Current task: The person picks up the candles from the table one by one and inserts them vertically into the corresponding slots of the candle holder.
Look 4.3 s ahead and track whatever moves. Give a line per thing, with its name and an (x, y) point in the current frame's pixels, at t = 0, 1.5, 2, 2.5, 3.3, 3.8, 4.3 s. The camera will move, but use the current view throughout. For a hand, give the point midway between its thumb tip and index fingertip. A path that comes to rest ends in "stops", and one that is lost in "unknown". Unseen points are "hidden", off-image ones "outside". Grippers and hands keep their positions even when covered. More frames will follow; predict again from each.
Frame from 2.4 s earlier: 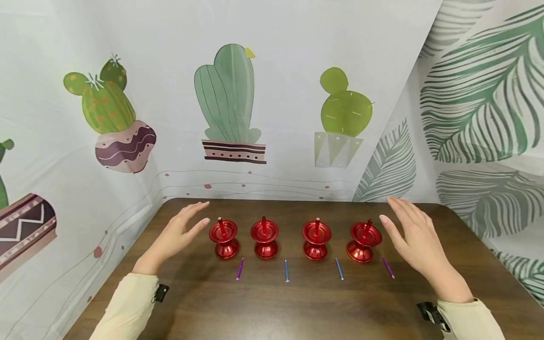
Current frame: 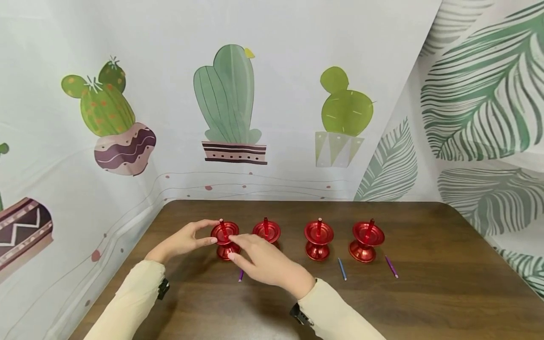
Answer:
purple candle: (241, 274) hidden (230, 274) (225, 262) (222, 208) (219, 209) (218, 211)
right hand: (230, 248) (240, 268) (239, 269) (234, 265) (222, 211) (220, 212) (220, 215)

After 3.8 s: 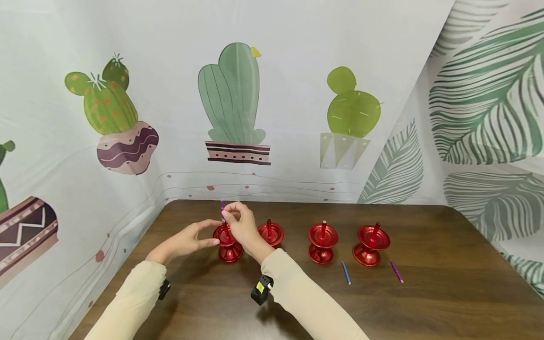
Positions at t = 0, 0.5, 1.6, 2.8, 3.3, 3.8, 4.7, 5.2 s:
left hand: (222, 234) (222, 234) (222, 234) (216, 226) (215, 210) (250, 215) (269, 232) (268, 233)
right hand: (223, 212) (223, 216) (223, 220) (235, 217) (259, 216) (282, 222) unknown

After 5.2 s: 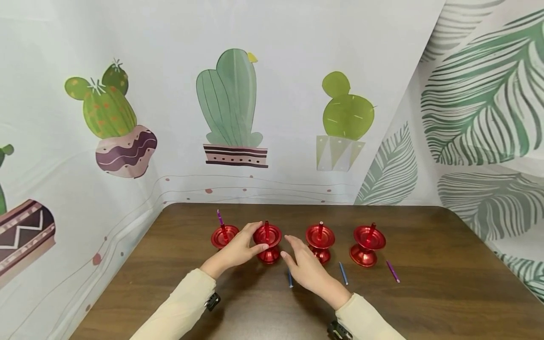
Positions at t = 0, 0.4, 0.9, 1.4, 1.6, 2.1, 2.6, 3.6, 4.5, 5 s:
blue candle: (290, 278) (290, 278) (290, 278) (288, 272) (282, 277) (284, 256) (278, 225) (265, 214) stops
right hand: (284, 247) (284, 259) (287, 273) (290, 279) (291, 281) (290, 264) (281, 232) (267, 219) (264, 221) (269, 224)

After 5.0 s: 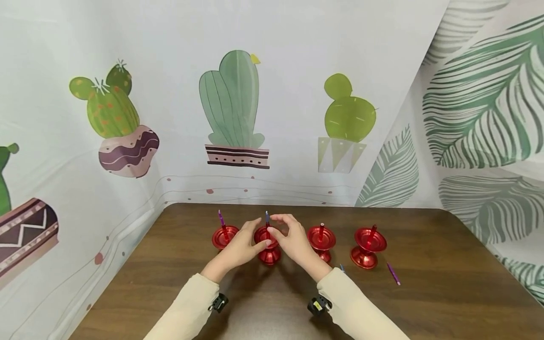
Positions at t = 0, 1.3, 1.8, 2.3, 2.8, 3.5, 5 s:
blue candle: (343, 269) (343, 269) (343, 269) (343, 269) (343, 269) (337, 278) (323, 213)
left hand: (266, 231) (315, 228) (320, 235) stops
right hand: (270, 225) (331, 232) (335, 239) (336, 247) (338, 270) (343, 282) (325, 217)

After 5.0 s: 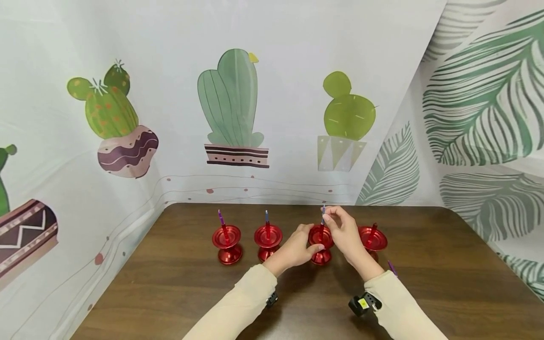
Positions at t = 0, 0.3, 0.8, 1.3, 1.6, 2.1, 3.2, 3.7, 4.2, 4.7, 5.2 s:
purple candle: (392, 268) (392, 268) (392, 268) (392, 268) (392, 268) (392, 268) (392, 268) (392, 268) (392, 271) (388, 261) (392, 217)
left hand: (319, 236) (319, 236) (319, 236) (320, 231) (323, 233) (359, 239) (371, 238) stops
right hand: (325, 216) (323, 217) (325, 219) (333, 227) (347, 225) (383, 229) (390, 245) (391, 262) (394, 272) (400, 268) (397, 225)

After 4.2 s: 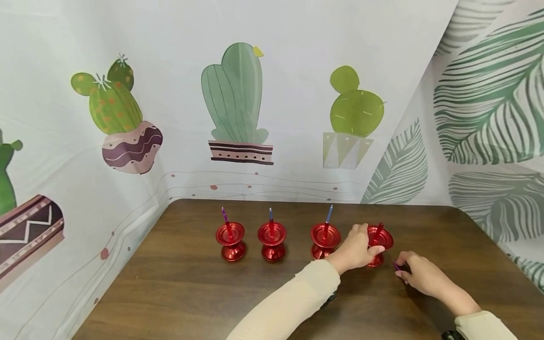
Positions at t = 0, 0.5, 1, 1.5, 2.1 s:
purple candle: (400, 273) (396, 263) (401, 219) (384, 215) (382, 220)
right hand: (400, 272) (407, 268) (404, 225) (384, 217) (384, 222)

